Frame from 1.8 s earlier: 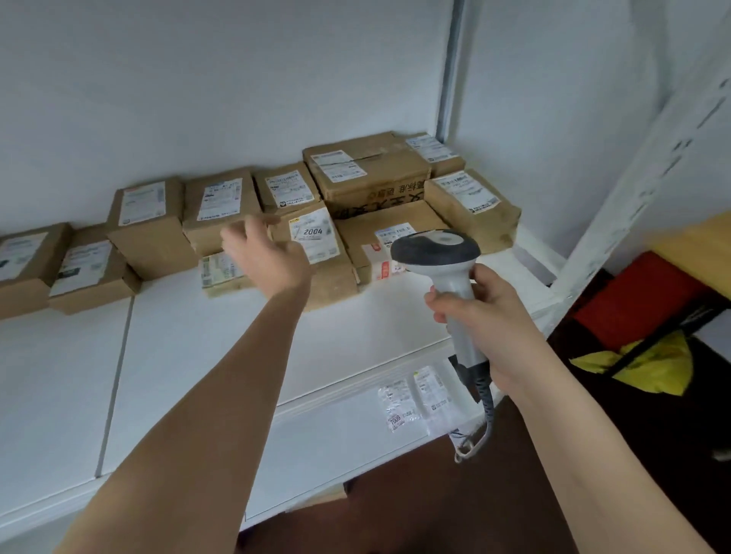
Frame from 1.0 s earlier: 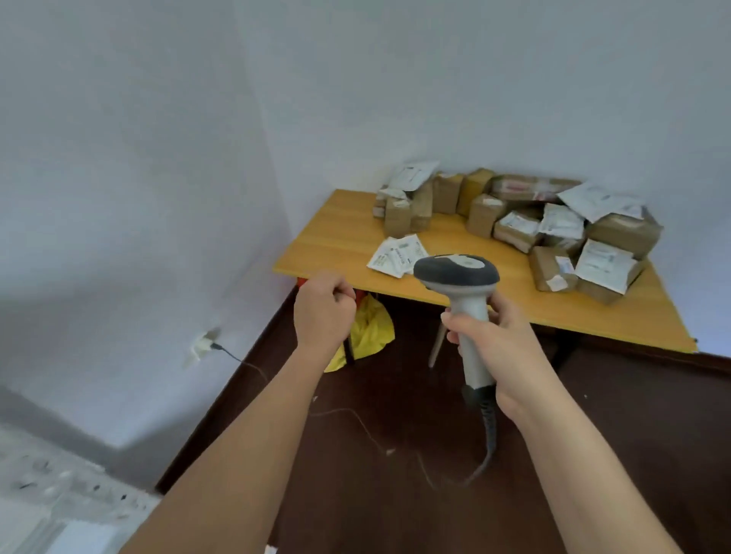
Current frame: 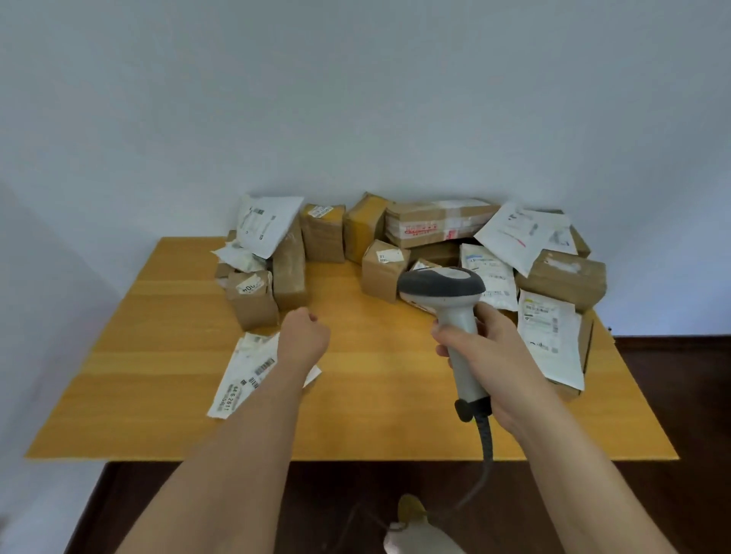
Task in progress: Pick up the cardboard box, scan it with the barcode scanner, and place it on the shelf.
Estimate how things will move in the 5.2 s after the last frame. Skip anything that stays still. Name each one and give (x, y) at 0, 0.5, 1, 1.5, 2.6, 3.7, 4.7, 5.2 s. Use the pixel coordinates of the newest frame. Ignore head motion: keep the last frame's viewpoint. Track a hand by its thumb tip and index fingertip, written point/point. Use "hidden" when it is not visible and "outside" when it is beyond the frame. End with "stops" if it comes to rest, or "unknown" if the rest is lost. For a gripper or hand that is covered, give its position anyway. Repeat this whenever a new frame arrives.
gray barcode scanner: (455, 320) (404, 265) (403, 271) (398, 269) (392, 267) (396, 239) (426, 250) outside
long cardboard box with white label: (289, 265) (289, 265) (298, 269) (322, 304) (328, 297) (329, 296) (290, 282) outside
left hand: (317, 326)/(318, 321) (316, 297)/(289, 283) (330, 290)/(292, 281) (347, 329)/(316, 336) (329, 327)/(303, 307) (327, 337)/(289, 305) (339, 326)/(290, 341) outside
right hand: (429, 325)/(436, 311) (390, 266)/(392, 261) (390, 273)/(393, 267) (383, 269)/(387, 264) (384, 263)/(381, 269) (386, 241)/(385, 243) (405, 268)/(399, 256) unknown

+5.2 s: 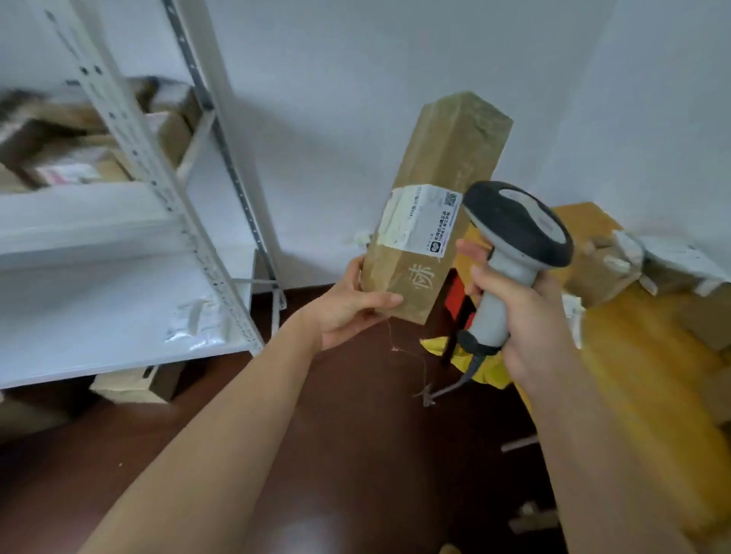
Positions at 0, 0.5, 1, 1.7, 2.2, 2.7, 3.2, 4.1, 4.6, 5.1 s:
gray barcode scanner: (507, 263) outside outside outside outside outside outside outside outside (217, 525)
long cardboard box with white label: (432, 208) outside outside outside outside outside outside hidden hidden hidden
left hand: (399, 304)/(385, 260) outside outside outside outside outside outside outside (77, 301)/(97, 261) (366, 325)/(401, 298)
right hand: (466, 265)/(472, 235) outside outside outside outside outside outside outside outside (246, 468)/(248, 477)

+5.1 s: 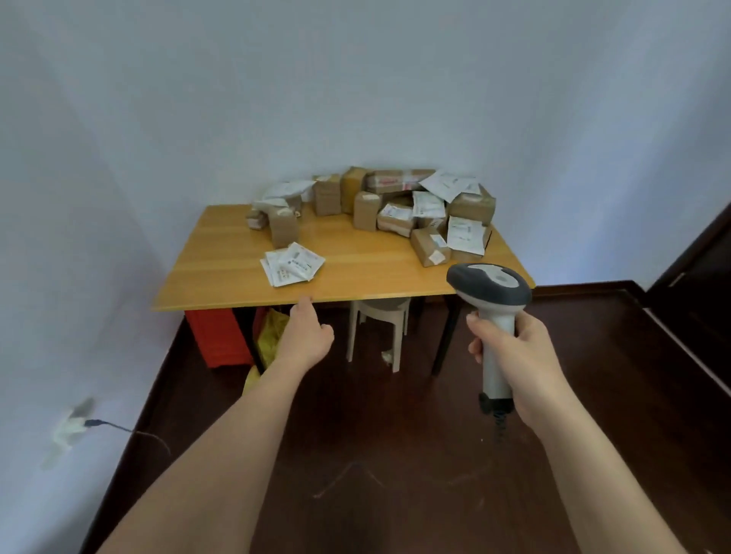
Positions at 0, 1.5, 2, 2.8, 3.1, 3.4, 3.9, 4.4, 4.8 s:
gray barcode scanner: (496, 322) (421, 167) (423, 169) (429, 159) (413, 160) (401, 181) (396, 184) (396, 173) (398, 168)
long cardboard box with red-printed tape: (397, 180) (399, 174) (400, 176) (405, 128) (369, 169) (357, 229) (359, 247) stops
left hand: (324, 323)/(309, 293) (382, 192)/(386, 170) (386, 188)/(382, 167) (403, 154)/(381, 138) (381, 184)/(346, 187) (369, 230)/(338, 246) (373, 259)/(353, 268) stops
right hand: (468, 315)/(471, 317) (413, 167)/(414, 167) (415, 168)/(415, 169) (421, 157)/(422, 158) (404, 158)/(406, 157) (391, 179)/(391, 181) (386, 177)/(385, 186) (385, 164)/(383, 175) (386, 158)/(385, 169)

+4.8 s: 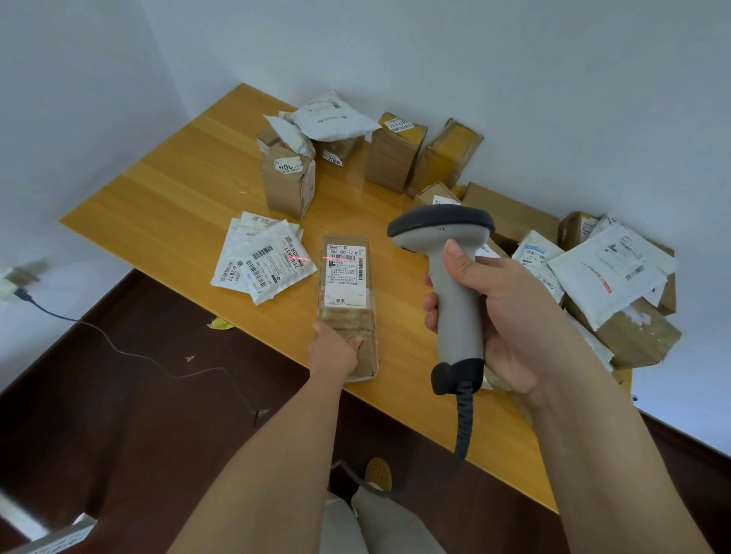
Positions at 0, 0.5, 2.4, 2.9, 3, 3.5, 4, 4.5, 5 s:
gray barcode scanner: (452, 283) (453, 281) (487, 283) (514, 296) (523, 298) (519, 282) (211, 407) hidden hidden
long cardboard box with red-printed tape: (347, 305) (347, 305) (390, 284) (392, 294) (393, 308) (368, 317) (59, 476) hidden hidden
left hand: (359, 338)/(325, 328) (360, 337)/(325, 329) (407, 290)/(406, 297) (399, 303)/(398, 306) (391, 319)/(386, 325) (354, 326)/(348, 328) (46, 481)/(76, 451) unknown
right hand: (434, 241)/(423, 256) (440, 240)/(422, 252) (483, 247)/(456, 271) (508, 261)/(475, 283) (517, 270)/(485, 289) (488, 268)/(469, 275) (128, 492)/(171, 439) unknown

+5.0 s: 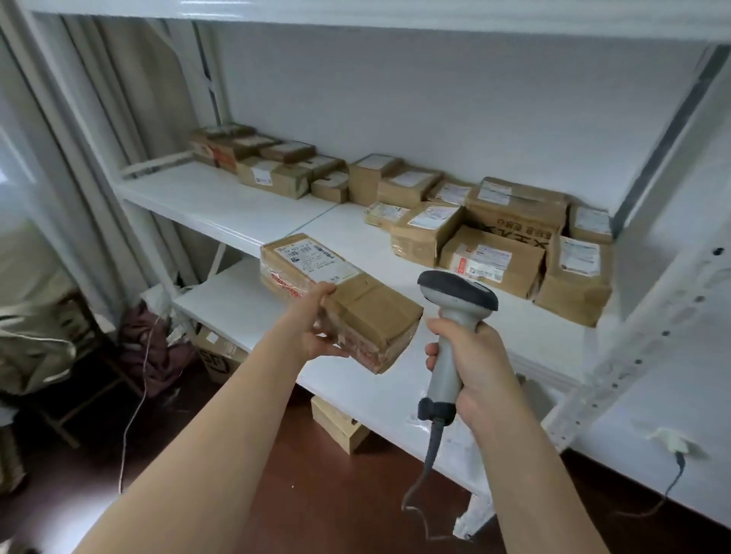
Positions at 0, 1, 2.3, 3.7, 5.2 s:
gray barcode scanner: (452, 334) (231, 177) (240, 165) hidden hidden
long cardboard box with red-printed tape: (339, 299) (194, 178) (182, 142) hidden hidden
left hand: (343, 290)/(335, 304) (200, 170)/(197, 195) (215, 163)/(218, 163) outside unknown
right hand: (426, 324)/(435, 321) (215, 173)/(222, 175) (229, 162)/(238, 165) unknown

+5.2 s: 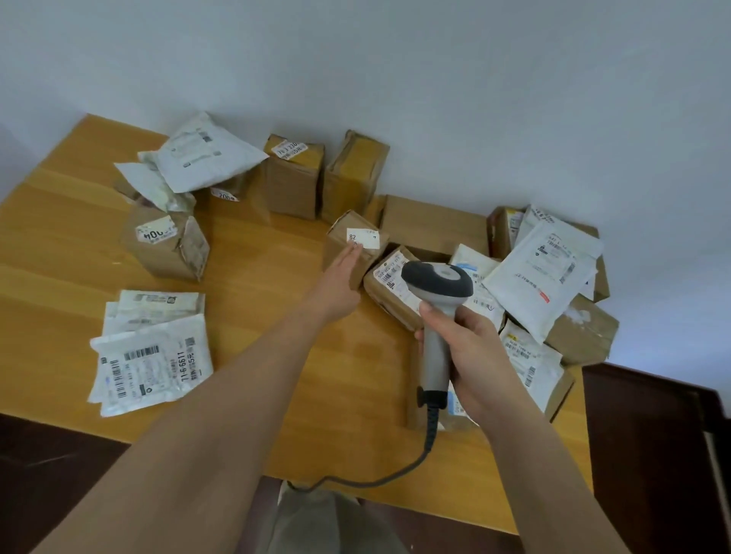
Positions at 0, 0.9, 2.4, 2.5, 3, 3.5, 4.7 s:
gray barcode scanner: (436, 320) (401, 313) (385, 308) (384, 306) (381, 301) (379, 297) (282, 420)
small cardboard box with white label: (353, 246) (312, 277) (295, 289) (293, 293) (294, 290) (294, 290) hidden
left hand: (350, 294)/(360, 244) (307, 312)/(287, 281) (310, 307)/(286, 305) (319, 316)/(309, 315) (317, 308)/(313, 313) (317, 309)/(313, 310) (150, 481)/(182, 429)
right hand: (419, 304)/(419, 301) (387, 294)/(384, 296) (375, 283)/(367, 290) (373, 283)/(367, 288) (370, 278)/(362, 279) (364, 271)/(359, 275) (226, 452)/(231, 413)

